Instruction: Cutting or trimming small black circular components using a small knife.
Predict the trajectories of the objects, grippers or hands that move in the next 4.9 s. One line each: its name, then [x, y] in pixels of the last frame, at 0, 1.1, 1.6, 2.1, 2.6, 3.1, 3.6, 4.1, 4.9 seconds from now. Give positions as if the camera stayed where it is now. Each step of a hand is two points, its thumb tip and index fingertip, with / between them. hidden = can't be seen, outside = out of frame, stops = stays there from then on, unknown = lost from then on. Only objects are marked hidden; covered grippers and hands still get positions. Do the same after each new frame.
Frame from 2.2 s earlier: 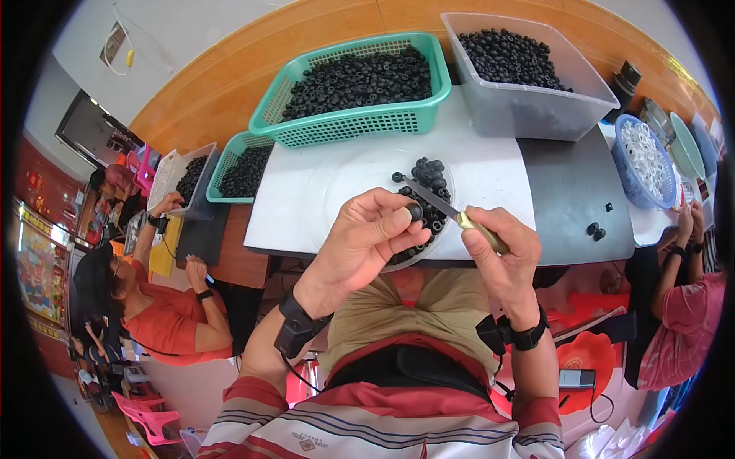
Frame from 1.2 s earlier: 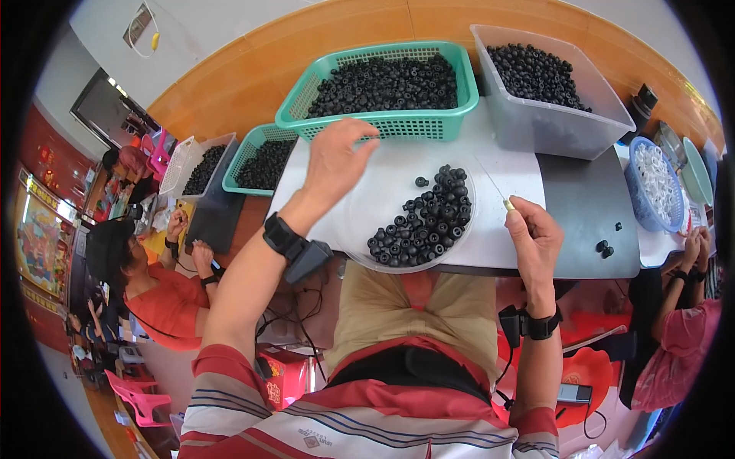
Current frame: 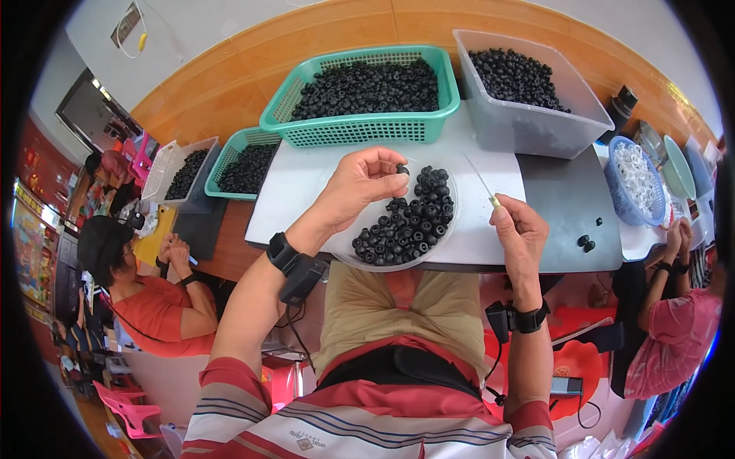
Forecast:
small knife with pale green handle: [493, 199] [451, 220] [470, 210] [454, 223] [465, 212] [482, 204] stops
small black round component: [402, 170] [424, 196] [417, 199] [416, 199] [413, 201] [334, 118] hidden hidden hidden
small black round component: hidden hidden hidden hidden hidden [389, 194] [389, 194] [390, 193] [404, 185]
left hand: [404, 178]/[406, 167] [408, 194]/[420, 187] [399, 197]/[415, 193] [397, 196]/[415, 189] [396, 200]/[411, 193] [333, 128]/[328, 119] [324, 121]/[322, 112] [387, 195]/[390, 186] [397, 191]/[400, 180]
right hand: [495, 211]/[495, 198] [456, 238]/[462, 217] [473, 227]/[477, 210] [459, 242]/[469, 220] [471, 230]/[476, 212] [487, 216]/[488, 205] stops

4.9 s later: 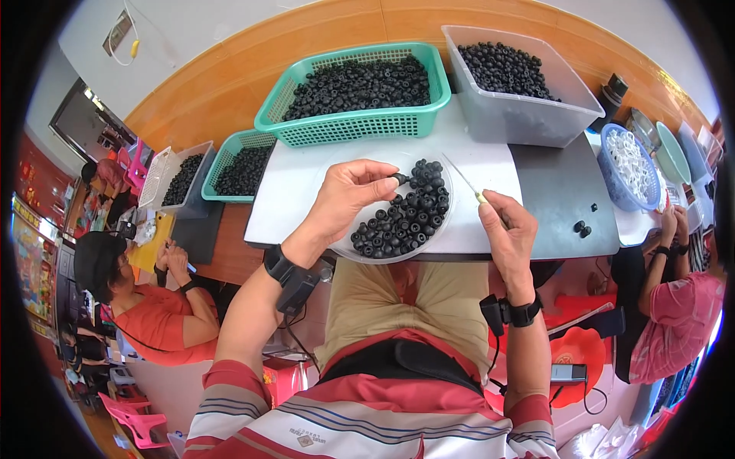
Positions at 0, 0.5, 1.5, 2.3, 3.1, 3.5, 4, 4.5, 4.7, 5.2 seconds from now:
small knife with pale green handle: [479, 196] [446, 216] [458, 230] [483, 200] [488, 199] [487, 201] [485, 200] [484, 201] [478, 208] [450, 217]
small black round component: [400, 179] [409, 190] [421, 213] [404, 199] hidden hidden hidden hidden hidden hidden
left hand: [393, 186]/[395, 175] [400, 196]/[408, 186] [401, 217]/[409, 203] [392, 204]/[394, 193] [355, 148]/[352, 138] [403, 187]/[406, 175] [391, 185]/[395, 175] [399, 181]/[400, 175] [397, 183]/[401, 177] [403, 191]/[414, 183]
right hand: [481, 207]/[484, 195] [451, 231]/[457, 212] [465, 245]/[470, 225] [487, 211]/[490, 200] [493, 211]/[495, 200] [492, 214]/[494, 202] [490, 212]/[492, 201] [488, 213]/[490, 203] [482, 221]/[485, 208] [455, 232]/[464, 212]

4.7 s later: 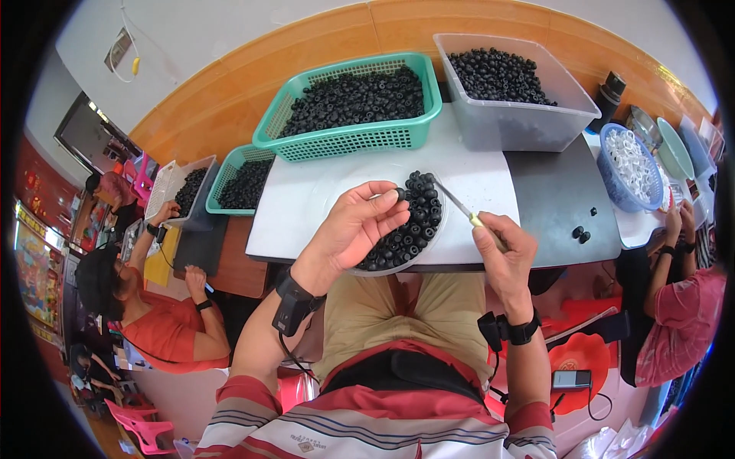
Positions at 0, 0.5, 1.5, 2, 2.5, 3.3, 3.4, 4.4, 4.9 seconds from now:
small knife with pale green handle: [472, 218] [442, 228] [450, 226] [472, 215] stops
small black round component: [400, 194] [403, 202] [406, 212] [349, 157] hidden hidden hidden hidden hidden
left hand: [389, 195]/[394, 189] [394, 204]/[405, 196] [393, 215]/[404, 204] [346, 166]/[345, 155] [303, 137]/[299, 130] [391, 207]/[393, 189] [396, 205]/[398, 186] [411, 199]/[411, 188] [324, 200]/[320, 188]
right hand: [476, 231]/[479, 218] [448, 242]/[456, 223] [452, 244]/[460, 226] [476, 228]/[479, 216] [481, 228]/[484, 215] stops

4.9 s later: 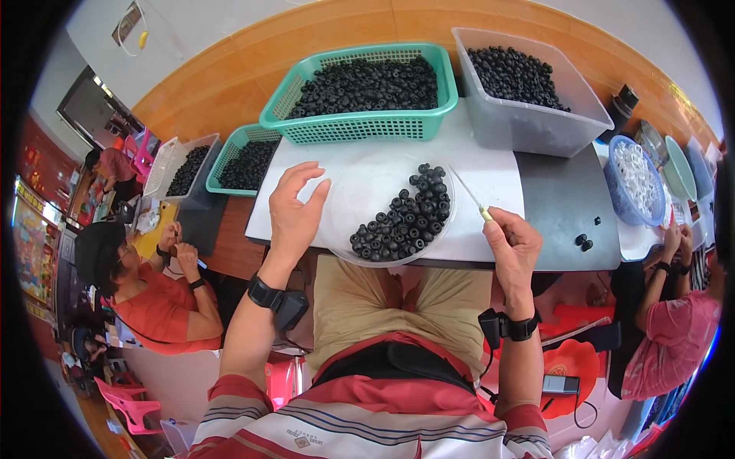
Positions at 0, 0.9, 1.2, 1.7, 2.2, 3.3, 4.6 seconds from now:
left hand: [330, 186]/[327, 173] [326, 193]/[332, 179] [326, 194]/[333, 181] [324, 199]/[335, 183] [324, 201]/[336, 184] [323, 200]/[332, 184] [328, 203]/[337, 188]

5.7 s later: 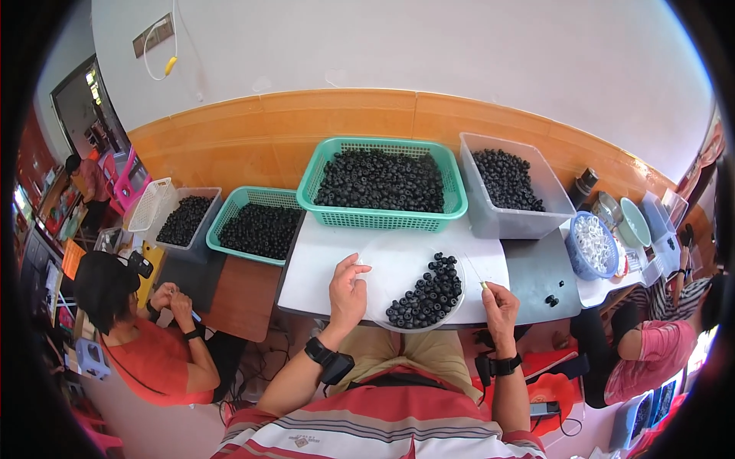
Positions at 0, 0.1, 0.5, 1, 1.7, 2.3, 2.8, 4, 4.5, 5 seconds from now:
small knife with pale green handle: [482, 283] [482, 284] [483, 284] [483, 283] [481, 284] [481, 286] [481, 289] [457, 294] [485, 279] [466, 298]
small black round component: hidden hidden hidden hidden hidden [425, 274] [428, 270] [434, 276] [448, 287] [443, 284]
left hand: [359, 282]/[368, 270] [359, 282]/[368, 270] [360, 283]/[368, 270] [359, 281]/[368, 269] [393, 285]/[393, 275] [424, 277]/[425, 268] [426, 269]/[429, 266] [430, 275]/[437, 269] [439, 285]/[446, 283] [435, 282]/[442, 278]
right hand: [485, 291]/[485, 286] [485, 291]/[485, 286] [485, 292]/[485, 286] [485, 292]/[486, 286] [484, 292]/[484, 285] [484, 294]/[484, 286] [483, 297]/[483, 288] [459, 305]/[466, 291] [486, 289]/[487, 282] [468, 308]/[475, 295]

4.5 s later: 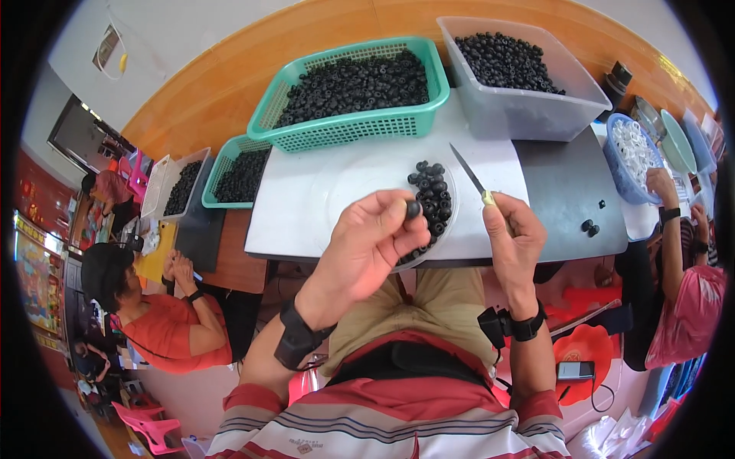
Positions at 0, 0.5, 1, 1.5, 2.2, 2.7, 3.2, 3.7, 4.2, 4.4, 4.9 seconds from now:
small knife with pale green handle: [485, 195] [452, 224] [483, 211] [488, 209] [485, 212] [474, 217] [455, 230] [479, 211] [477, 216] stops
small black round component: [412, 209] [409, 205] [387, 168] hidden hidden hidden hidden hidden hidden hidden hidden
small black round component: hidden hidden hidden [413, 178] [410, 179] [414, 183] [416, 201] [429, 211] [409, 198] [369, 149] hidden
left hand: [395, 206]/[410, 202] [395, 203]/[408, 195] [382, 170]/[382, 166] [355, 151]/[352, 138] [409, 185]/[410, 175] [404, 180]/[413, 176] [406, 198]/[420, 192] [412, 208]/[429, 208] [393, 195]/[407, 192] [358, 152]/[361, 148] [335, 153]/[329, 141]
right hand: [486, 210]/[490, 198] [457, 239]/[465, 219] [486, 223]/[488, 212] [492, 223]/[491, 211] [489, 227]/[490, 214] [477, 232]/[480, 217] [458, 245]/[467, 224] [480, 229]/[485, 214] [478, 231]/[480, 218] stops

